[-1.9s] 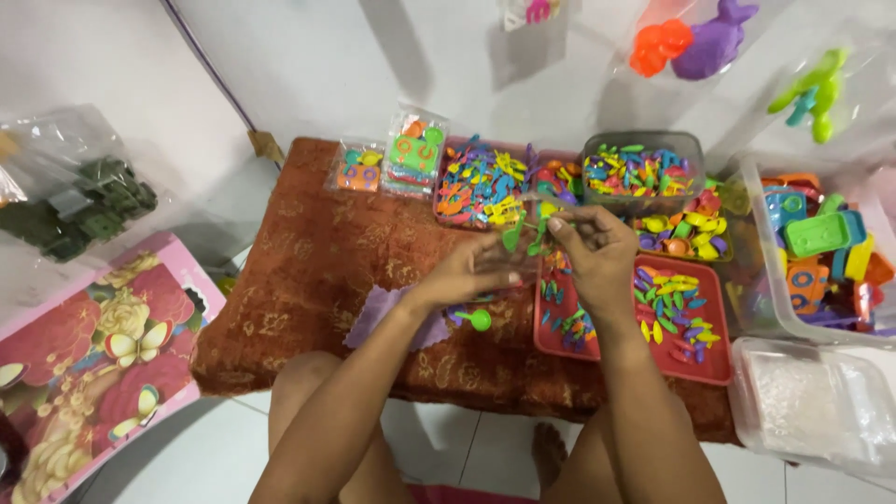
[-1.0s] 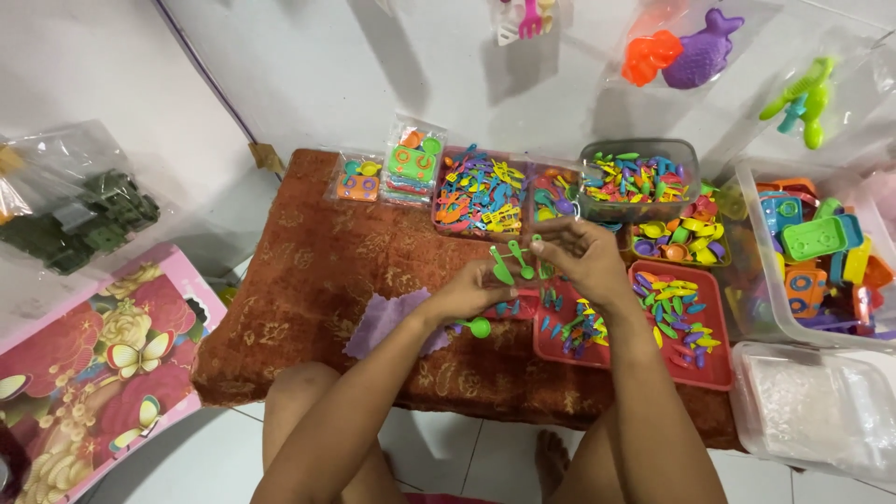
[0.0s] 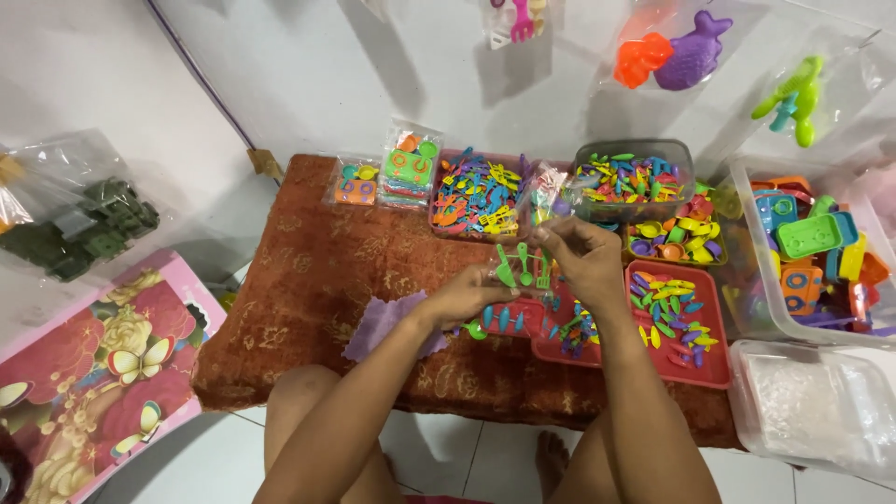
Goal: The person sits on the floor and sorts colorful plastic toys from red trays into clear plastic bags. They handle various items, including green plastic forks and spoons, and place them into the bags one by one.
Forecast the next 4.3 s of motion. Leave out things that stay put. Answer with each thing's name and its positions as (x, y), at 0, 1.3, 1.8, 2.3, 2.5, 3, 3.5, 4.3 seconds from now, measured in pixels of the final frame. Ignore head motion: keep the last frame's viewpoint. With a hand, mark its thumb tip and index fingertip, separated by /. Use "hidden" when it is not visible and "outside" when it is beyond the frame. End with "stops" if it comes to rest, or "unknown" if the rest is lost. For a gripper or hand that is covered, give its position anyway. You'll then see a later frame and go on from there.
clear plastic bag with red toy stove: (524, 266) (525, 258) (529, 262) (528, 254) (527, 258) (529, 254) stops
left hand: (517, 297)/(526, 284) (516, 289)/(524, 282) (513, 293)/(522, 277) (513, 283)/(521, 274) (511, 281)/(520, 273) (514, 282)/(522, 267) (513, 290)/(526, 269) (507, 258)/(523, 251)
right hand: (536, 233)/(541, 244) (541, 235)/(545, 229) (538, 238)/(543, 235) (548, 228)/(557, 227) (550, 224)/(558, 229) (544, 232)/(555, 224) (538, 240)/(548, 232) (550, 228)/(557, 221)

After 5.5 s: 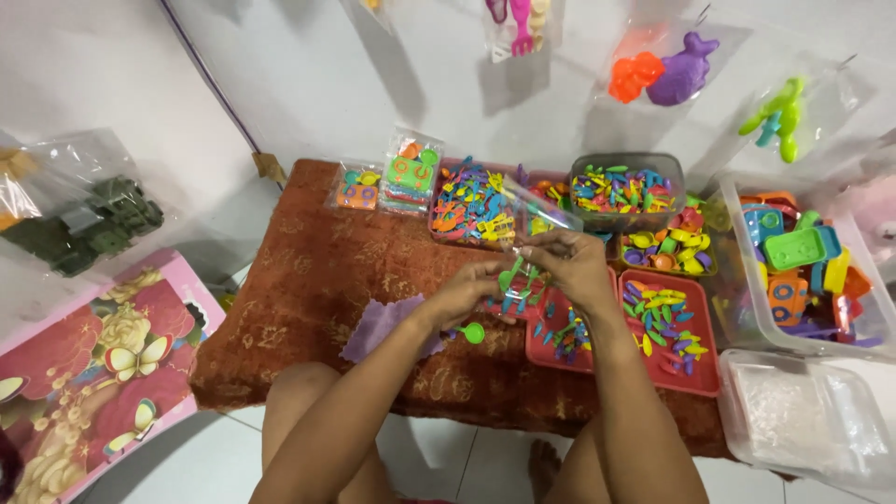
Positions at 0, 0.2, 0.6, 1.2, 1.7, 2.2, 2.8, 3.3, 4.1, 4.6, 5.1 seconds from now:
clear plastic bag with red toy stove: (526, 263) (525, 254) (522, 250) (528, 256) (539, 259) (506, 253) (423, 232) (420, 253) (471, 286) (476, 299) (485, 295)
bunch of green toy cutlery: (521, 280) (517, 273) (517, 269) (518, 278) (514, 297) hidden hidden hidden hidden hidden hidden
green toy frying pan: (473, 333) (473, 333) (473, 333) (473, 333) (473, 333) (473, 333) (473, 333) (475, 305) (544, 199) (527, 221) (517, 240)
left hand: (501, 297)/(519, 270) (498, 291)/(516, 261) (509, 295)/(519, 254) (514, 296)/(521, 261) (515, 297)/(519, 280) (523, 308)/(492, 233) (416, 213)/(428, 204) (418, 216)/(428, 217) (483, 266)/(493, 266) (495, 279)/(509, 288) (497, 275)/(512, 283)
right hand: (523, 254)/(529, 241) (530, 236)/(536, 224) (533, 247)/(537, 237) (526, 244)/(532, 235) (577, 215)/(574, 215) (487, 245)/(480, 227) (474, 311)/(477, 304) (481, 313)/(481, 306) (557, 215)/(553, 193) (525, 234)/(530, 221) (521, 237)/(524, 223)

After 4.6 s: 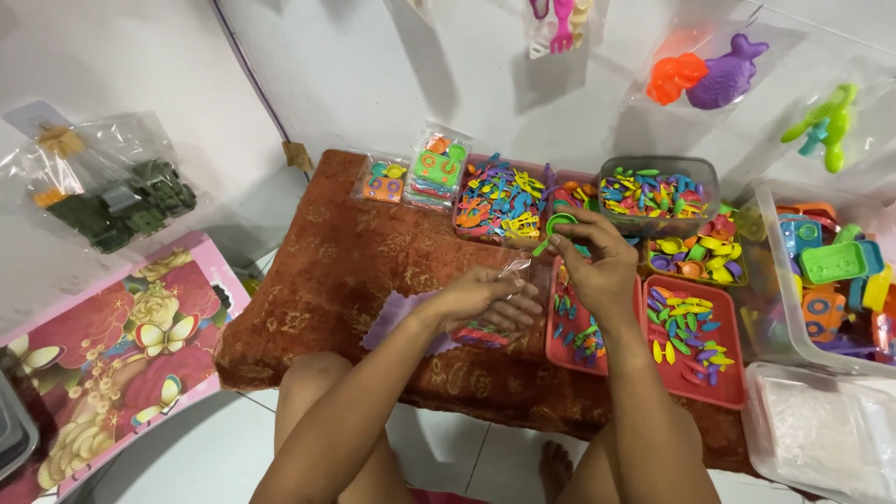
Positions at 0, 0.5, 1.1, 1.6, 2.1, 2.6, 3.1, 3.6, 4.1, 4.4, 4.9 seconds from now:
clear plastic bag with red toy stove: (498, 301) (508, 298) (514, 294) (515, 293) (515, 291) (512, 282) (529, 264) (530, 268) (524, 253) (493, 240) (464, 214)
green toy frying pan: (559, 227) (548, 246) (541, 254) (539, 259) (541, 269) (533, 261) (553, 254) (535, 285) (527, 274) (493, 243) (467, 234)
left hand: (519, 282)/(532, 293) (522, 279)/(536, 288) (522, 282)/(539, 289) (523, 275)/(538, 280) (522, 272)/(535, 279) (516, 261)/(529, 262) (522, 312)/(536, 280) (518, 307)/(533, 283) (512, 286)/(523, 274) (479, 254)/(488, 249) (459, 237)/(466, 239)
right hand: (553, 239)/(559, 227) (548, 242)/(553, 228) (545, 248)/(550, 238) (545, 251)/(548, 238) (556, 236)/(561, 234) (542, 244)/(545, 239) (558, 233)/(563, 230) (554, 238)/(557, 223) (536, 258)/(538, 252) (549, 249)/(546, 252) (466, 333)/(462, 318)

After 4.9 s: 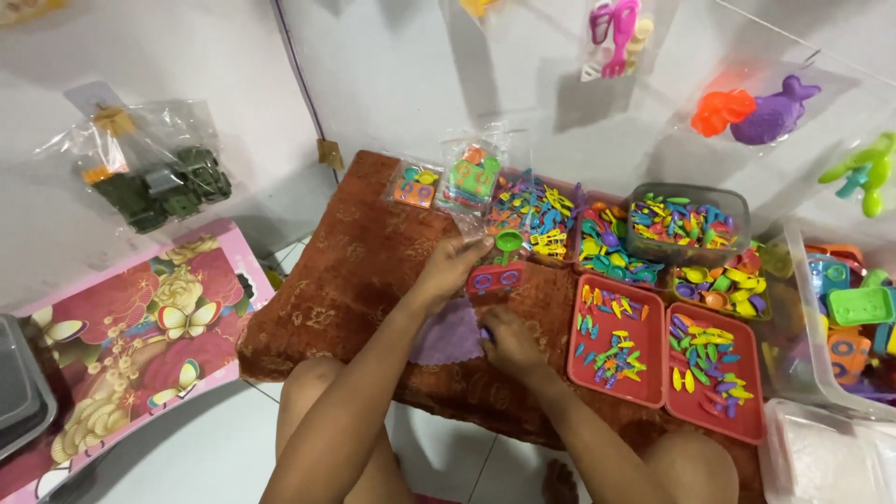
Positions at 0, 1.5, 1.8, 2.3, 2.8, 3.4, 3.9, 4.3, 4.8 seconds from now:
clear plastic bag with red toy stove: (496, 224) (548, 304) (555, 309) (555, 314) (556, 312) (558, 306) (554, 306) (553, 298) (539, 280)
green toy frying pan: (508, 244) (553, 333) (555, 335) (554, 334) (551, 334) (552, 330) (554, 329) (551, 329) (550, 306)
purple toy pan: (484, 333) (617, 252) (623, 252) (616, 256) (622, 254) (611, 262) (597, 263) (570, 298) (552, 273)
left hand: (490, 246)/(495, 248) (537, 324)/(543, 330) (550, 325)/(544, 340) (544, 322)/(546, 331) (544, 320)/(542, 333) (545, 321)/(550, 315) (544, 319)/(552, 313) (542, 316)/(555, 304) (538, 297)/(541, 286)
right hand: (481, 342)/(478, 327) (598, 256)/(616, 239) (609, 252)/(619, 240) (597, 263)/(608, 244) (590, 266)/(610, 241) (601, 263)/(606, 248) (605, 258)/(602, 252) (600, 258)/(591, 252) (555, 290)/(565, 265)

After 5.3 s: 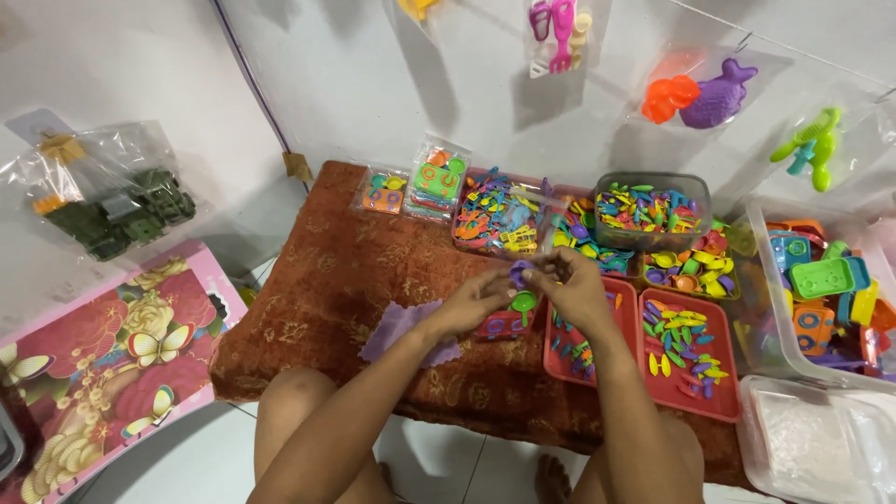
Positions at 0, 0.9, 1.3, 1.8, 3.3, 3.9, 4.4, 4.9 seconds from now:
clear plastic bag with red toy stove: (514, 273) (505, 264) (518, 257) (531, 258) (518, 235) (523, 245) (519, 240) (519, 235)
green toy frying pan: (524, 302) (517, 302) (523, 280) (533, 286) (531, 263) (534, 277) (530, 275) (530, 271)
purple toy pan: (521, 273) (506, 277) (511, 262) (517, 266) (507, 265) stops
left hand: (512, 300)/(516, 273) (510, 299)/(510, 274) (509, 296)/(506, 255) (512, 305)/(513, 268) (506, 292)/(504, 258) (510, 281)/(511, 259) (494, 255)/(501, 248) (495, 253)/(496, 241)
right hand: (520, 278)/(534, 263) (518, 291)/(525, 257) (529, 283)/(529, 266) (525, 267)/(532, 255) (530, 264)/(547, 229) (535, 256)/(539, 243) (538, 253)/(543, 243) (548, 250)/(554, 238)

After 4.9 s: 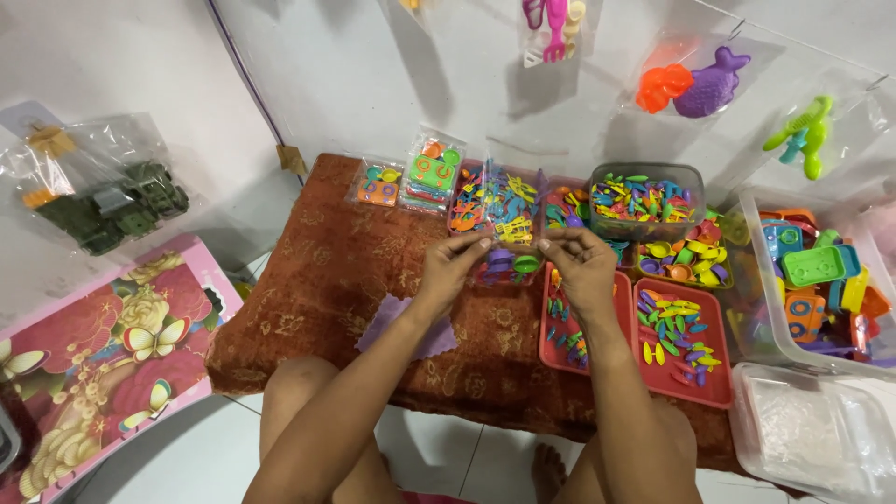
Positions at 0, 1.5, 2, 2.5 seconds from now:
clear plastic bag with red toy stove: (514, 227) (504, 242) (519, 272) (505, 247)
green toy frying pan: (525, 263) (517, 259) (536, 267) (519, 238)
purple toy pan: (500, 260) (492, 254) (507, 261) (491, 236)
left hand: (490, 245)/(491, 233) (477, 246)/(479, 239) (512, 285)/(508, 248) (491, 264)/(485, 234)
right hand: (544, 242)/(549, 230) (532, 248)/(532, 243) (553, 242)/(559, 234) (530, 266)/(538, 232)

